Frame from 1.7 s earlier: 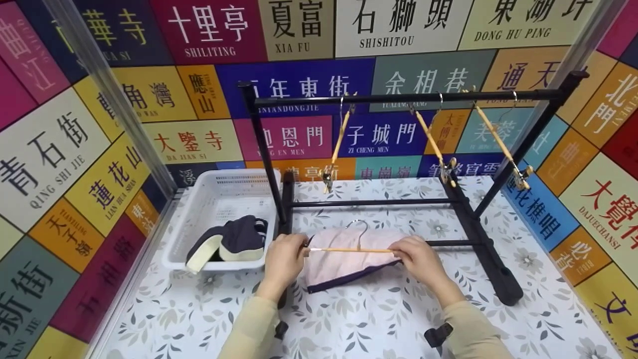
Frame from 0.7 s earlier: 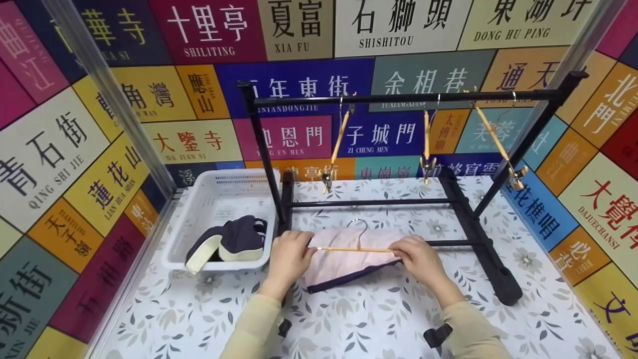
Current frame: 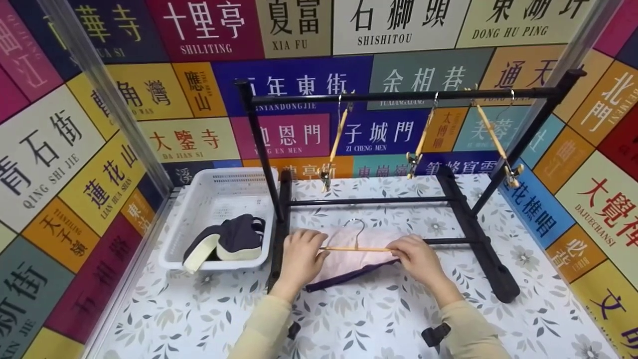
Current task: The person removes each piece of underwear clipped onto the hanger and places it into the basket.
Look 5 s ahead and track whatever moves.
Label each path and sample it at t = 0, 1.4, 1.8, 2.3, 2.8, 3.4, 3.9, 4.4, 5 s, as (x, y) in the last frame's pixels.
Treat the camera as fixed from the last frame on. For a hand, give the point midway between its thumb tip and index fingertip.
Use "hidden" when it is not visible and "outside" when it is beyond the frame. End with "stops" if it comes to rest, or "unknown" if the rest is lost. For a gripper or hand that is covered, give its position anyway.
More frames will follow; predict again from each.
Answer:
right hand: (395, 245) (394, 247) (393, 246) (401, 240) (407, 241) stops

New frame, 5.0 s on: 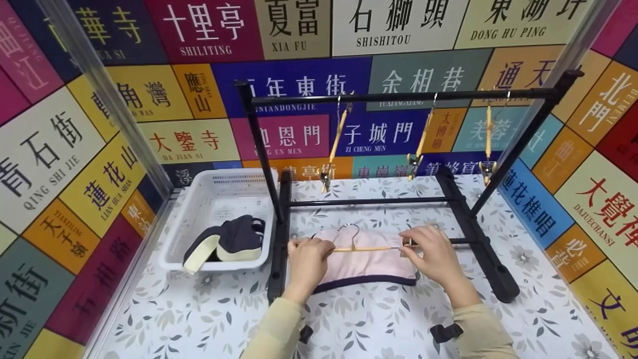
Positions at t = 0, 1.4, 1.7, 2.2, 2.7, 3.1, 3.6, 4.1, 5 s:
wooden clip hanger: (353, 249) (355, 251) (356, 252) (358, 252) (365, 252) (377, 249) (389, 249) (398, 250) (400, 251)
left hand: (338, 243) (340, 246) (341, 246) (343, 246) (347, 245) (350, 247) (351, 252) (352, 253) (352, 248)
right hand: (407, 236) (387, 244) (388, 245) (390, 246) (395, 248) (407, 249) (420, 251) (430, 256) (432, 257)

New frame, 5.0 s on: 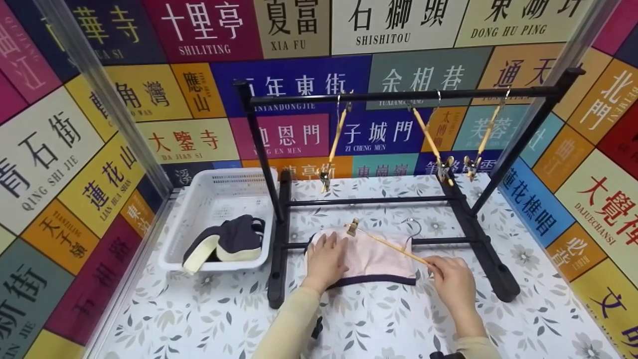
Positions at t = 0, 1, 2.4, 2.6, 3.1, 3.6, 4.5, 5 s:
wooden clip hanger: (401, 250) (402, 252) (407, 252) (407, 252) (409, 252) (409, 252) (414, 250) (416, 250)
left hand: (352, 247) (344, 242) (353, 262) (352, 264) (351, 264) (347, 263) (335, 247) (332, 235)
right hand: (433, 257) (434, 259) (437, 258) (438, 257) (439, 258) (440, 259) (445, 257) (446, 257)

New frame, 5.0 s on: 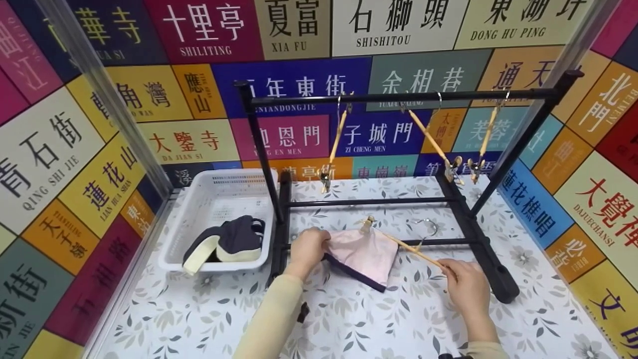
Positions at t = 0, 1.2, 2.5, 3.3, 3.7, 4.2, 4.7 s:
pink underwear with purple trim: (360, 255) (315, 238) (226, 204) (228, 215) (229, 219) (225, 221) (222, 227)
wooden clip hanger: (416, 251) (421, 251) (432, 250) (444, 244) (449, 242) (455, 234) (477, 219)
left hand: (332, 236) (301, 201) (205, 161) (220, 203) (237, 223) (240, 233) (243, 227)
right hand: (446, 258) (451, 258) (460, 259) (475, 254) (479, 251) (487, 244) (509, 228)

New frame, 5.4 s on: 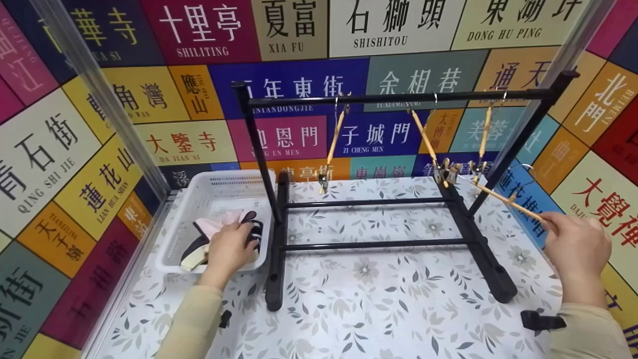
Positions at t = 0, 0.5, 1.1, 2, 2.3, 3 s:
wooden clip hanger: (510, 202) (529, 186) (544, 165) (552, 135) (544, 129) (520, 133)
left hand: (260, 228) (277, 234) (301, 243) (330, 252) (337, 251) (345, 251)
right hand: (549, 215) (574, 202) (589, 179) (592, 152) (587, 145) (561, 147)

